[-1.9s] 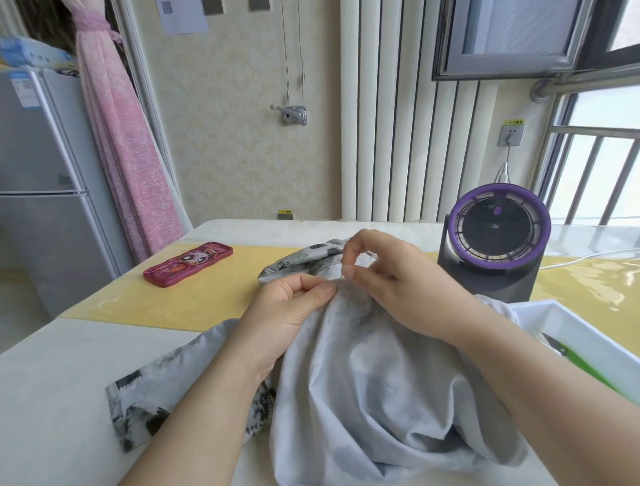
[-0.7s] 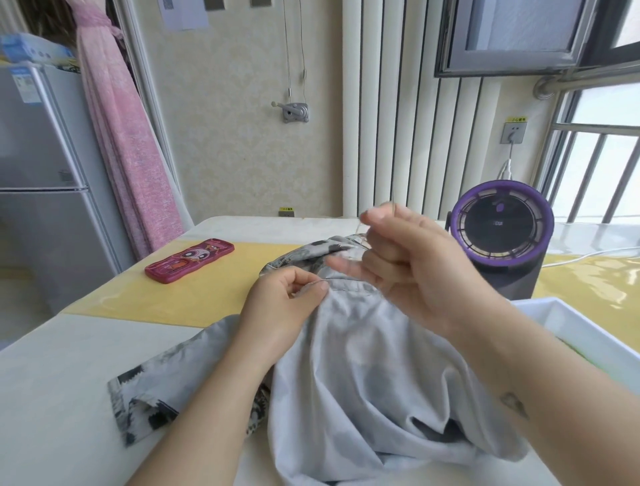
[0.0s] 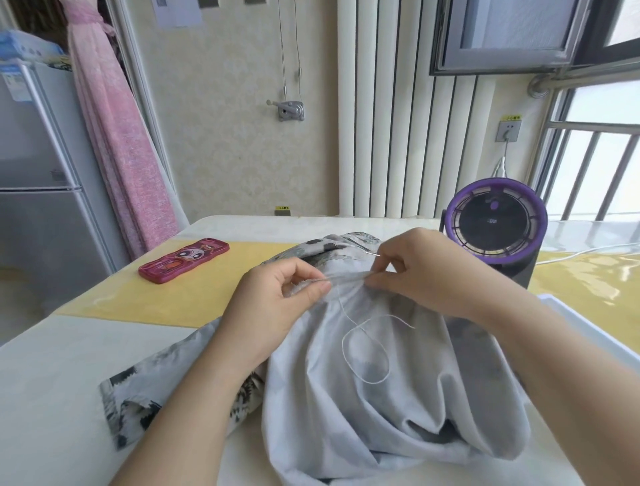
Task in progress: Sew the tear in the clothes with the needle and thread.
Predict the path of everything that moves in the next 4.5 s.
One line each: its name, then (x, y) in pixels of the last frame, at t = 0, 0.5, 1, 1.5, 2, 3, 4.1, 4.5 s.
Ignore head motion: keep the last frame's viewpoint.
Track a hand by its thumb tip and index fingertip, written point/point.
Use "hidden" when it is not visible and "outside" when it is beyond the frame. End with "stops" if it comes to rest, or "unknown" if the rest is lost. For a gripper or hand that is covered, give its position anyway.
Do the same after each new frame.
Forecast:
sewing needle with white thread: (372, 253) (347, 256) (343, 291) (342, 289) (334, 271) (363, 255) (414, 218) (351, 231)
left hand: (332, 281)/(330, 281) (325, 284)/(326, 283) (326, 283)/(326, 284) (328, 284)/(329, 285) (323, 270)/(328, 272) (346, 284)/(345, 285) (323, 269)/(323, 276) (346, 281)/(339, 280)
right hand: (363, 273)/(375, 281) (370, 236)/(344, 242) (341, 275)/(351, 296) (344, 274)/(363, 300) (341, 268)/(336, 273) (361, 228)/(362, 239) (423, 222)/(425, 233) (348, 239)/(357, 253)

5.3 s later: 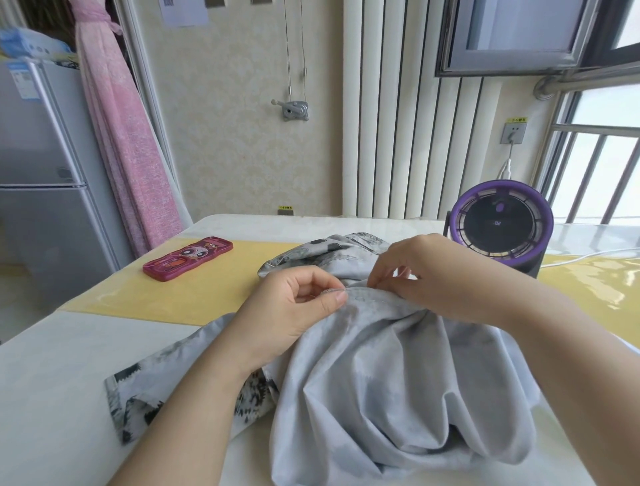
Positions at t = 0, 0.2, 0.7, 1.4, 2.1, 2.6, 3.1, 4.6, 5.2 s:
grey patterned garment: (365, 361) (365, 361) (365, 360) (365, 358) (363, 358) (364, 353) (363, 351) (364, 351) (370, 346)
sewing needle with white thread: (365, 287) (361, 285) (357, 282) (343, 268) (326, 281) (375, 243) (376, 219) (371, 246) (387, 235)
left hand: (346, 297)/(348, 294) (345, 297)/(347, 294) (342, 294)/(344, 289) (344, 288)/(334, 278) (334, 276)/(342, 275) (311, 275)/(311, 280) (301, 275)/(304, 281) (329, 262)/(330, 264) (316, 259)/(313, 258)
right hand: (376, 278)/(361, 288) (374, 277)/(358, 287) (384, 274)/(357, 285) (350, 256)/(340, 269) (329, 278)/(325, 279) (368, 241)/(380, 252) (369, 236)/(369, 242) (351, 262)/(350, 254) (385, 246)/(400, 255)

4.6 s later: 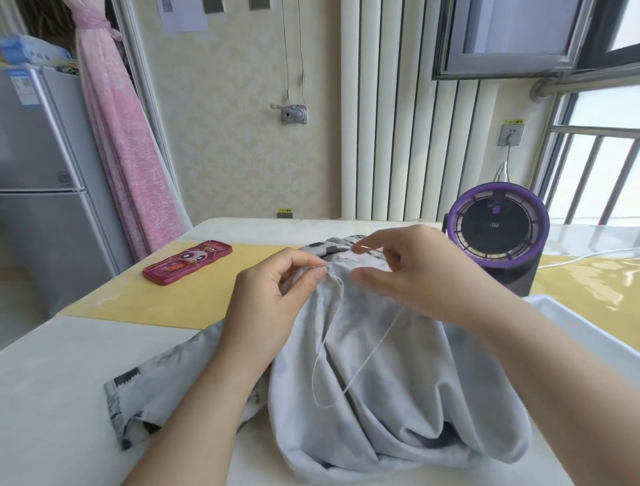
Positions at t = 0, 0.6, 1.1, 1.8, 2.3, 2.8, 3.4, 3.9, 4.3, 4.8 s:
grey patterned garment: (362, 354) (368, 349) (368, 353) (374, 353) (371, 353) (362, 367) (373, 375) (368, 390) (366, 392) (363, 378)
sewing needle with white thread: (368, 250) (383, 238) (374, 258) (371, 252) (370, 252) (370, 257) (392, 253) (388, 311) (394, 304) (393, 301)
left hand: (327, 265)/(328, 267) (314, 263)/(311, 261) (320, 267)/(329, 266) (316, 299)/(309, 282) (299, 330)/(294, 325) (278, 307)/(280, 314) (299, 341)/(297, 347) (288, 353)/(291, 338) (303, 425)/(301, 410) (273, 348)/(259, 360)
right hand: (349, 265)/(348, 257) (382, 249)/(397, 258) (360, 267)/(379, 276) (366, 253)/(377, 268) (363, 253)/(376, 267) (368, 266)/(381, 280) (378, 265)/(389, 279) (384, 327)/(403, 332) (388, 321)/(409, 329) (391, 313)/(401, 320)

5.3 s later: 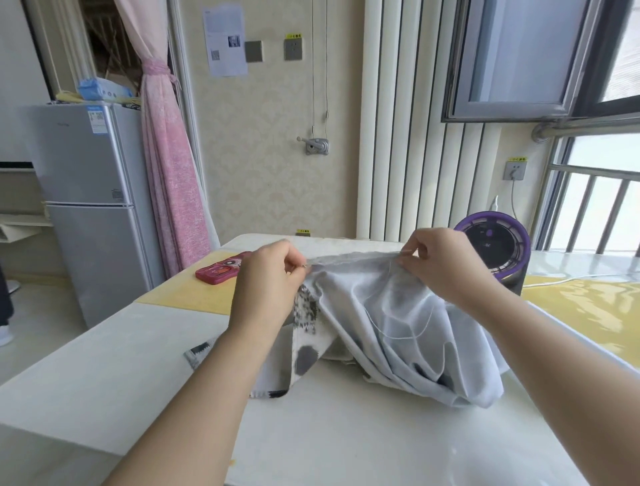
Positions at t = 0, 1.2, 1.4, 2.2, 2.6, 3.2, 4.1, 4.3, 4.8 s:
grey patterned garment: (385, 326) (379, 338) (382, 339) (387, 335) (380, 336) stops
sewing needle with white thread: (402, 253) (388, 282) (389, 281) (385, 276) (383, 283) (371, 284) (370, 290) (370, 290) (365, 284)
left hand: (303, 264)/(303, 265) (292, 327)/(322, 301) (344, 296)/(349, 267) (371, 283)/(374, 285) (364, 292)/(367, 292) (362, 287)/(365, 288) (360, 286)/(364, 287) (359, 286)/(364, 287) (359, 282)/(366, 279)
right hand: (403, 253)/(404, 257) (384, 288)/(390, 290) (384, 288)/(390, 290) (384, 286)/(393, 287) (375, 292)/(381, 293) (375, 275)/(373, 284) (378, 286)/(375, 293) (376, 285)/(375, 292) (368, 279)/(363, 274)

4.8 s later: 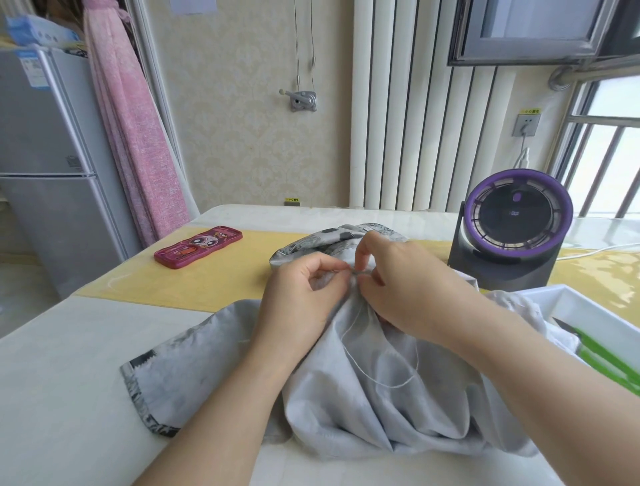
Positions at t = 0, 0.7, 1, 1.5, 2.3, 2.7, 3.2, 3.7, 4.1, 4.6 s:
sewing needle with white thread: (356, 274) (352, 268) (354, 240) (429, 201) (406, 206) (367, 228) (374, 247) (367, 272) stops
left hand: (349, 271)/(358, 268) (342, 262)/(349, 260) (352, 263)/(359, 261) (368, 273)/(365, 269) (358, 267)/(354, 265) (349, 268)/(353, 267) (361, 285)/(364, 284) (356, 286)/(357, 282) stops
right hand: (360, 267)/(354, 261) (344, 273)/(354, 263) (360, 230)/(370, 259) (420, 187)/(415, 201) (409, 195)/(399, 214) (375, 234)/(373, 250) (385, 245)/(370, 259) (375, 260)/(371, 266) (378, 260)/(364, 269) (381, 266)/(369, 273)

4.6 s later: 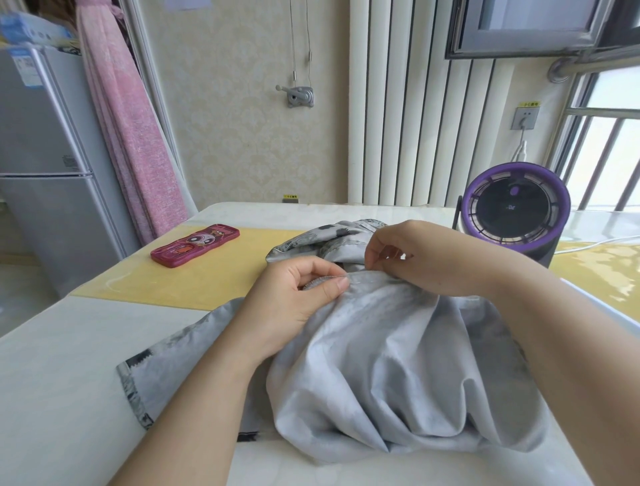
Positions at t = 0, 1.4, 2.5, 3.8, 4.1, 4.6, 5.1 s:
sewing needle with white thread: (362, 270) (342, 257) (364, 181) (369, 225) (382, 251) (393, 225) (380, 207)
left hand: (349, 282)/(349, 278) (339, 272)/(347, 266) (328, 270)/(329, 253) (331, 270)/(336, 255) (343, 268)/(345, 247) (341, 273)/(345, 252) (339, 277)/(343, 267)
right hand: (376, 262)/(364, 269) (353, 265)/(343, 268) (356, 187)/(354, 202) (343, 237)/(351, 258) (357, 280)/(372, 286) (374, 264)/(393, 262) (387, 207)/(381, 213)

